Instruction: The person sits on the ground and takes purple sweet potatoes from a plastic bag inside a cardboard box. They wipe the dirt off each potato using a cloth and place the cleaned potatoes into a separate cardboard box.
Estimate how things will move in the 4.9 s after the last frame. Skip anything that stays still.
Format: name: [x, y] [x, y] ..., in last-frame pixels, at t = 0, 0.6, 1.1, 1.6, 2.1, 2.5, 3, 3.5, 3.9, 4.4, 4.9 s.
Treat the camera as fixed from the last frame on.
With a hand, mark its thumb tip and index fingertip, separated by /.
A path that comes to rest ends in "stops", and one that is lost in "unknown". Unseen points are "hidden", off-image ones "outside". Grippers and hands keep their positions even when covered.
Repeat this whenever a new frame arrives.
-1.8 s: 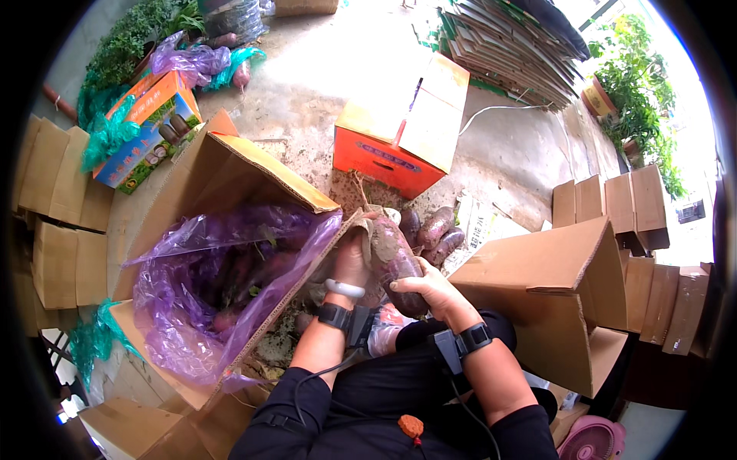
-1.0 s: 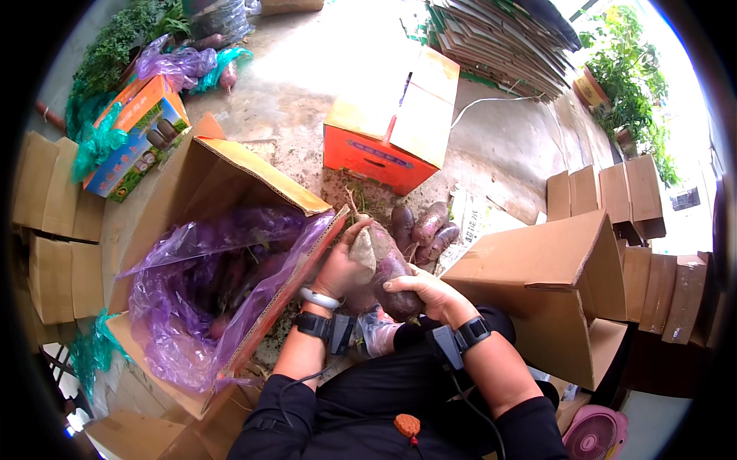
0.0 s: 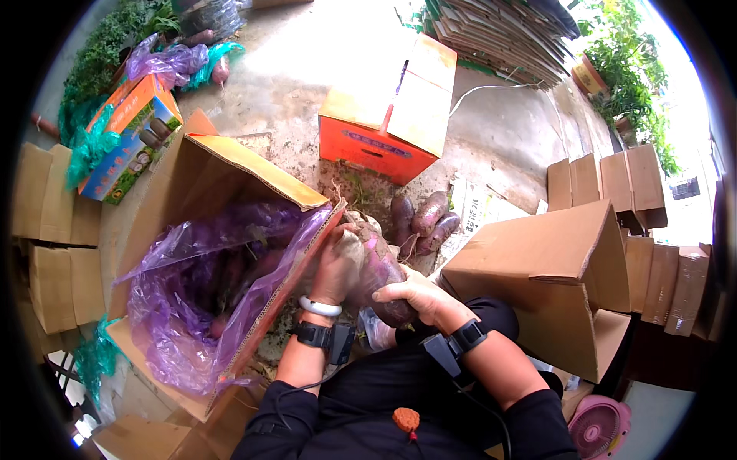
plump purple sweet potato: [382, 274] [377, 268] [375, 267] [380, 264] [388, 255] [379, 255] [389, 231] [379, 250] [399, 231] [670, 258] [649, 275]
dirty gray-beige cloth: [354, 237] [358, 232] [356, 230] [359, 232] [344, 236] [343, 233] [344, 276] [350, 262] [332, 305] stops
left hand: [355, 244]/[358, 230] [357, 232]/[359, 221] [358, 230]/[356, 218] [371, 243]/[362, 222] [335, 232]/[363, 217] [354, 226]/[360, 220] [323, 283]/[323, 273] [347, 261]/[350, 243] [294, 323]/[290, 306] [424, 285]/[440, 257] [560, 283]/[559, 289]
right hand: [375, 295]/[371, 272] [376, 302]/[393, 264] [381, 300]/[400, 256] [382, 298]/[402, 259] [388, 271]/[379, 256] [372, 284]/[386, 252] [403, 272]/[419, 222] [406, 279]/[405, 240] [411, 262]/[398, 229] [679, 296]/[671, 245] [656, 289]/[650, 257]

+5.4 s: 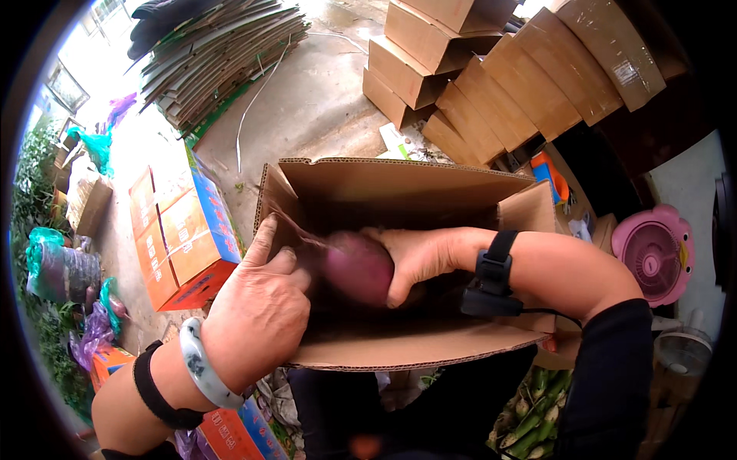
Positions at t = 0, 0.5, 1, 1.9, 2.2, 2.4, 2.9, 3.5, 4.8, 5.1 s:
plump purple sweet potato: [359, 267] [380, 276] [328, 332] hidden hidden hidden hidden hidden hidden hidden
purple plastic bag: [190, 444] [190, 444] [195, 452] outside outside outside [216, 459] [215, 447] [208, 452] outside
large open cardboard box with orange flaps: [225, 431] [225, 431] [225, 431] [213, 435] [216, 440] [221, 436] [219, 431] [218, 427] [210, 431] [208, 439]
left hand: [294, 315]/[284, 311] [298, 317]/[288, 318] [245, 345]/[246, 323] outside/[254, 458] outside outside [230, 421]/[224, 408] unknown
right hand: [393, 304]/[350, 262] [407, 286]/[374, 258] [445, 333]/[443, 328] outside outside/[228, 454] [269, 454]/[256, 447] [289, 458]/[283, 456] outside/[282, 458] [288, 458]/[276, 454] [278, 455]/[264, 450]

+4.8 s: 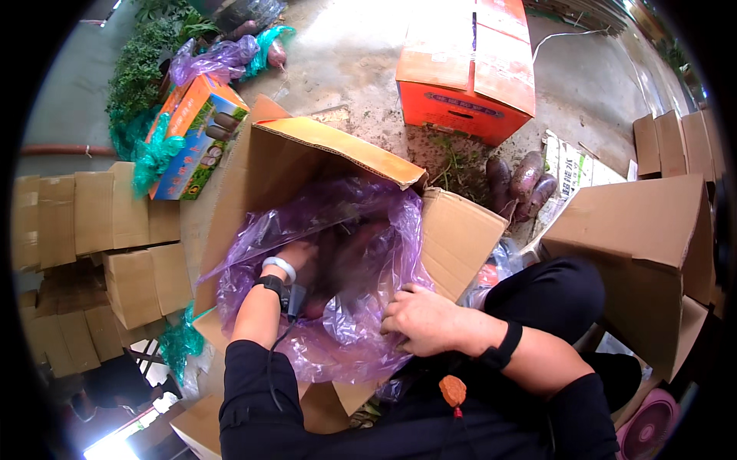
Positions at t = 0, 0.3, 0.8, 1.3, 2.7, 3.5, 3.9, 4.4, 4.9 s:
tapered purple sweet potato with long root: hidden [290, 268] [312, 270] [500, 244] [537, 169] [541, 160] hidden hidden [658, 278]
large open cardboard box with orange flaps: [328, 247] [329, 254] [338, 273] stops
left hand: [314, 247]/[313, 246] [286, 240]/[291, 253] [142, 207]/[190, 235] [521, 53]/[517, 115] [475, 239]/[461, 245] [457, 157]/[447, 127] [567, 206]/[588, 166] [668, 259]/[673, 270] [654, 251]/[648, 249]
right hand: [404, 346]/[390, 331] [399, 337]/[383, 318] [427, 256]/[417, 237] [525, 273]/[469, 215] [525, 202]/[579, 170] [528, 206]/[545, 166] [694, 344]/[709, 200] unknown

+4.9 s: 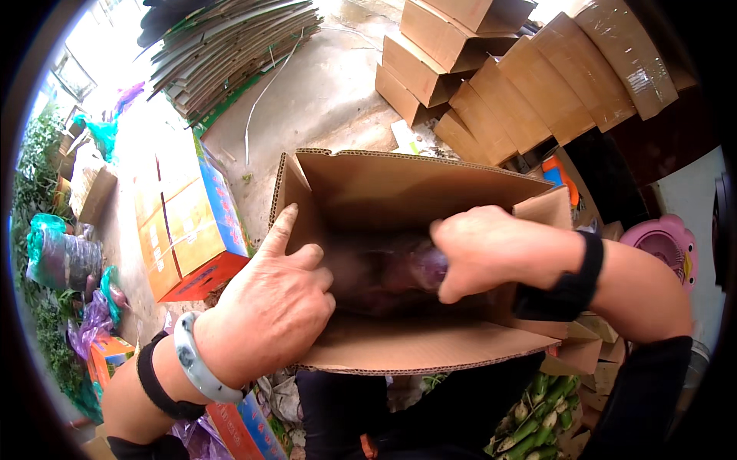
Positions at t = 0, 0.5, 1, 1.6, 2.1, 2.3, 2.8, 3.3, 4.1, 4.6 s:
tapered purple sweet potato with long root: [415, 267] [382, 274] [388, 281] [450, 273] hidden hidden hidden hidden hidden hidden
purple plastic bag: [201, 439] [201, 439] [201, 439] [201, 439] [201, 439] [201, 439] [215, 453] [224, 447] [223, 436] [222, 436]
large open cardboard box with orange flaps: [225, 428] [225, 428] [225, 428] [225, 428] [225, 428] [225, 428] [210, 432] [217, 430] [215, 420] [208, 422]
left hand: [306, 311]/[299, 315] [313, 316]/[304, 319] [315, 313]/[305, 318] [331, 302]/[329, 296] [166, 409]/[163, 393] [178, 436]/[173, 423] outside [241, 459]/[240, 447] [225, 396]/[222, 393] [218, 433]/[221, 436]
right hand: [459, 288]/[465, 262] [410, 289]/[402, 252] [426, 286]/[410, 250] [491, 292]/[470, 275] [488, 271]/[470, 251] [333, 345]/[302, 328] [227, 452]/[223, 448] [291, 445]/[275, 438] [296, 454]/[282, 451] [280, 445]/[275, 442]

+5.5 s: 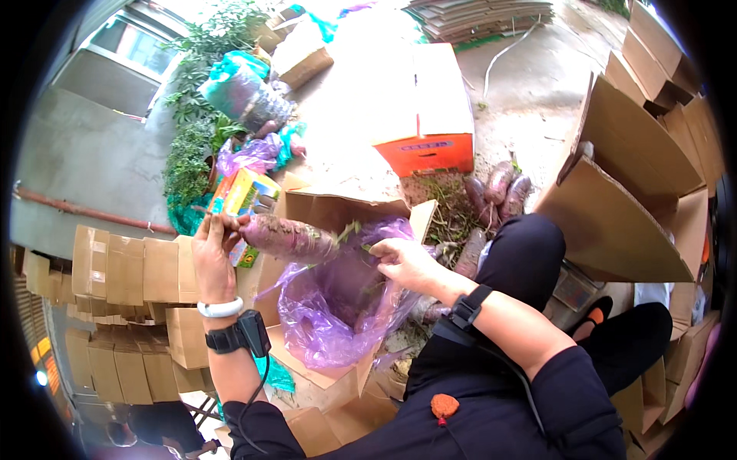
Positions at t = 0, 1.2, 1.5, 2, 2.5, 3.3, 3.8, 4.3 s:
long muddy purple sweet potato: [289, 238] [457, 156] [470, 151] [471, 156] [472, 158] [464, 175] [464, 180] [469, 183]
dirty gray-beige cloth: [427, 272] [427, 272] [427, 272] [427, 272] [427, 272] [427, 272] [433, 263] [438, 220]
left hand: [213, 213]/[227, 224] [408, 180]/[404, 169] [468, 214]/[459, 198] [476, 224]/[478, 222] [463, 224]/[443, 211] [427, 278]/[422, 271] [421, 268]/[426, 262] [461, 228]/[453, 204]
right hand: [379, 266]/[371, 251] [455, 179]/[444, 167] [463, 169]/[459, 158] [461, 175]/[470, 159] [468, 185]/[480, 162] [463, 197]/[471, 182] [461, 198]/[470, 184] [467, 202]/[476, 188]

